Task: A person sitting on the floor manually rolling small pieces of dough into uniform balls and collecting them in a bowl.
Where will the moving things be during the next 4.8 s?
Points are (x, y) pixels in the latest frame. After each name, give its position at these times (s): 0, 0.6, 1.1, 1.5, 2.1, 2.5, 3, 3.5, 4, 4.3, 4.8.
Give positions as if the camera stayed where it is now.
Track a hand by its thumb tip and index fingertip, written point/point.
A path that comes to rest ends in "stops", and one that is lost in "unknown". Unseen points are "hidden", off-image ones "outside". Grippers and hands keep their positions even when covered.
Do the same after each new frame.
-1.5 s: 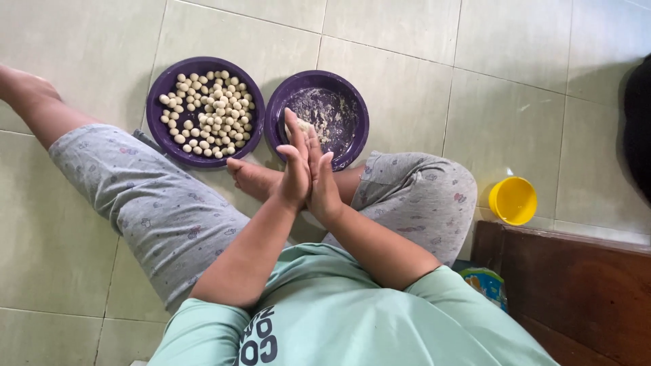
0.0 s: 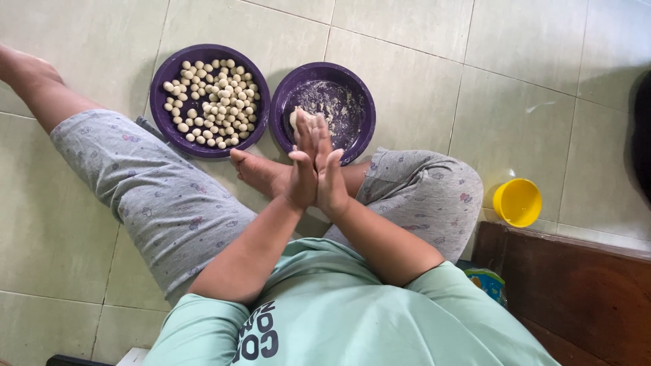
left hand: (296, 150)/(300, 109) (298, 164)/(306, 122) (306, 160)/(308, 116) (299, 166)/(309, 123) (306, 160)/(315, 119) (306, 167)/(313, 124) (312, 169)/(318, 128) (297, 165)/(310, 119) (295, 156)/(309, 112) (284, 146)/(300, 105) (280, 146)/(299, 106)
right hand: (335, 144)/(325, 114) (329, 142)/(321, 114) (339, 135)/(333, 110) (334, 140)/(321, 115) (331, 142)/(319, 118) (334, 147)/(319, 123) (334, 149)/(319, 125) (332, 140)/(321, 119) (337, 136)/(324, 114) (320, 145)/(311, 119) (322, 144)/(309, 117)

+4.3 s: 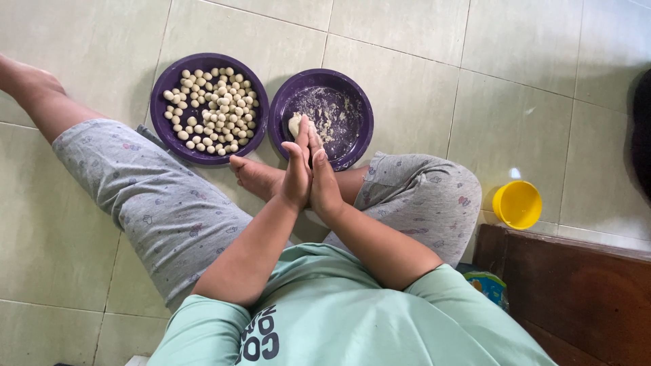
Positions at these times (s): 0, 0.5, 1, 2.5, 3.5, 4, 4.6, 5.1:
left hand: (282, 148)/(298, 107) (279, 149)/(298, 109) (281, 150)/(300, 112) (273, 139)/(306, 109) (302, 161)/(313, 107) (314, 183)/(319, 117) (267, 146)/(300, 104) (299, 144)/(307, 109)
right hand: (318, 147)/(309, 121) (320, 146)/(307, 119) (337, 146)/(314, 120) (348, 137)/(322, 109) (340, 135)/(331, 105) (359, 121)/(327, 109) (356, 128)/(329, 105) (355, 134)/(325, 109)

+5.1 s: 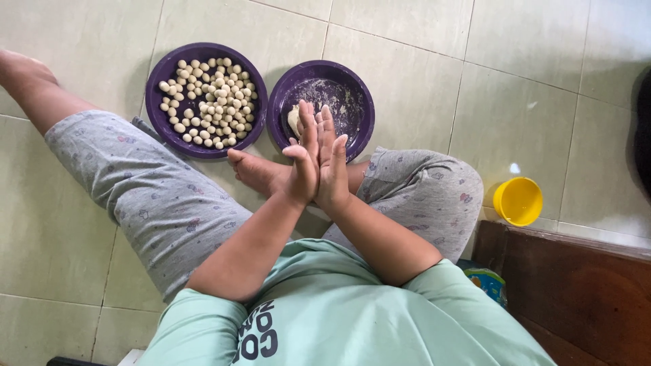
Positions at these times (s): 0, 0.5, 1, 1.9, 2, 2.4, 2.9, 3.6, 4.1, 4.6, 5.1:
left hand: (297, 139)/(305, 103) (256, 150)/(290, 98) (257, 153)/(287, 100) (267, 160)/(291, 111) (266, 157)/(290, 110) (275, 164)/(296, 117) (274, 162)/(295, 118) (287, 157)/(280, 120) (301, 151)/(235, 153) (269, 131)/(260, 137) (305, 155)/(301, 139)

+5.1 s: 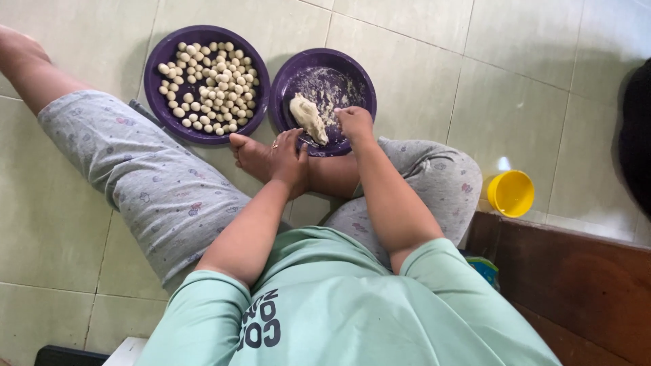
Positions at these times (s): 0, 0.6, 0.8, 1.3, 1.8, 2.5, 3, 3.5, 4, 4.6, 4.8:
small piece of dough: hidden hidden hidden hidden hidden (287, 130) (284, 132) (288, 132) (287, 130) (304, 125) (306, 131)
left hand: (306, 147)/(302, 131) (311, 161)/(313, 135) (309, 161)/(312, 133) (310, 160)/(311, 138) (323, 162)/(326, 145) (268, 111)/(293, 112) (267, 117)/(289, 122) (272, 118)/(296, 117) (270, 117)/(296, 116) (291, 117)/(307, 110) (299, 126)/(304, 116)
right hand: (336, 113)/(337, 116) (318, 136)/(323, 133) (316, 139)/(321, 137) (321, 142)/(319, 143) (324, 114)/(324, 110) (301, 128)/(302, 119) (313, 143)/(320, 138) (319, 141)/(319, 142) (314, 121)/(311, 115) (310, 116)/(306, 114) (312, 136)/(308, 124)

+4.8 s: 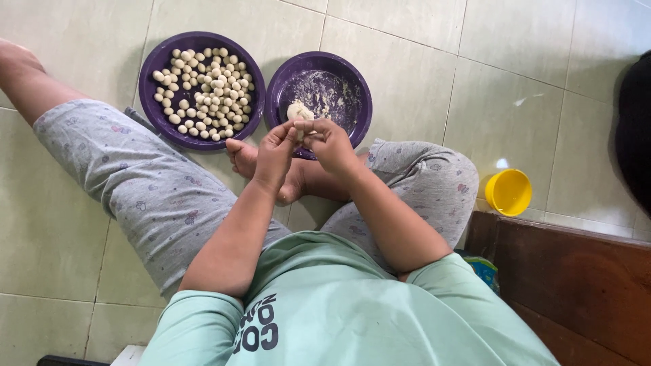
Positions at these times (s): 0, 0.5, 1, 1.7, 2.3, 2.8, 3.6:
left hand: (293, 130)/(297, 119) (280, 123)/(293, 117) (281, 122)/(294, 130) (285, 128)/(293, 130) (291, 127)/(303, 121) (284, 127)/(293, 130) (296, 125)/(308, 126)
right hand: (306, 139)/(301, 127) (292, 157)/(296, 121) (290, 160)/(294, 124) (288, 162)/(294, 124) (298, 139)/(300, 125) (293, 157)/(300, 114) (299, 141)/(296, 127)

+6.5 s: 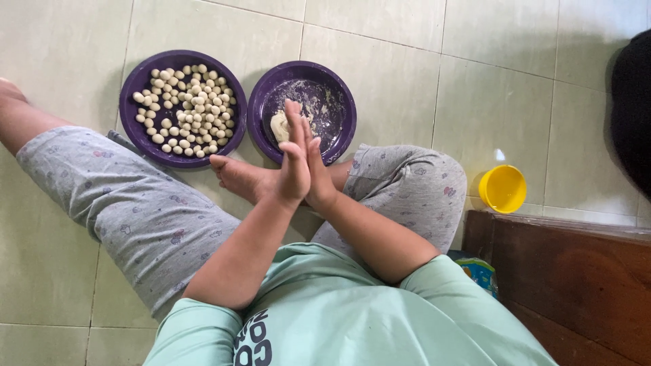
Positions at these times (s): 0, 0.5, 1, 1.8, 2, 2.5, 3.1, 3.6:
left hand: (268, 135)/(307, 101) (268, 142)/(299, 102) (266, 147)/(289, 102) (298, 161)/(304, 120) (276, 154)/(291, 106) (278, 154)/(288, 107) (277, 149)/(282, 109) (279, 149)/(291, 113)
right hand: (312, 141)/(298, 115) (317, 136)/(300, 112) (312, 140)/(301, 114) (340, 129)/(320, 106) (326, 131)/(307, 109) (323, 129)/(304, 108) (317, 129)/(304, 110) (309, 138)/(295, 114)

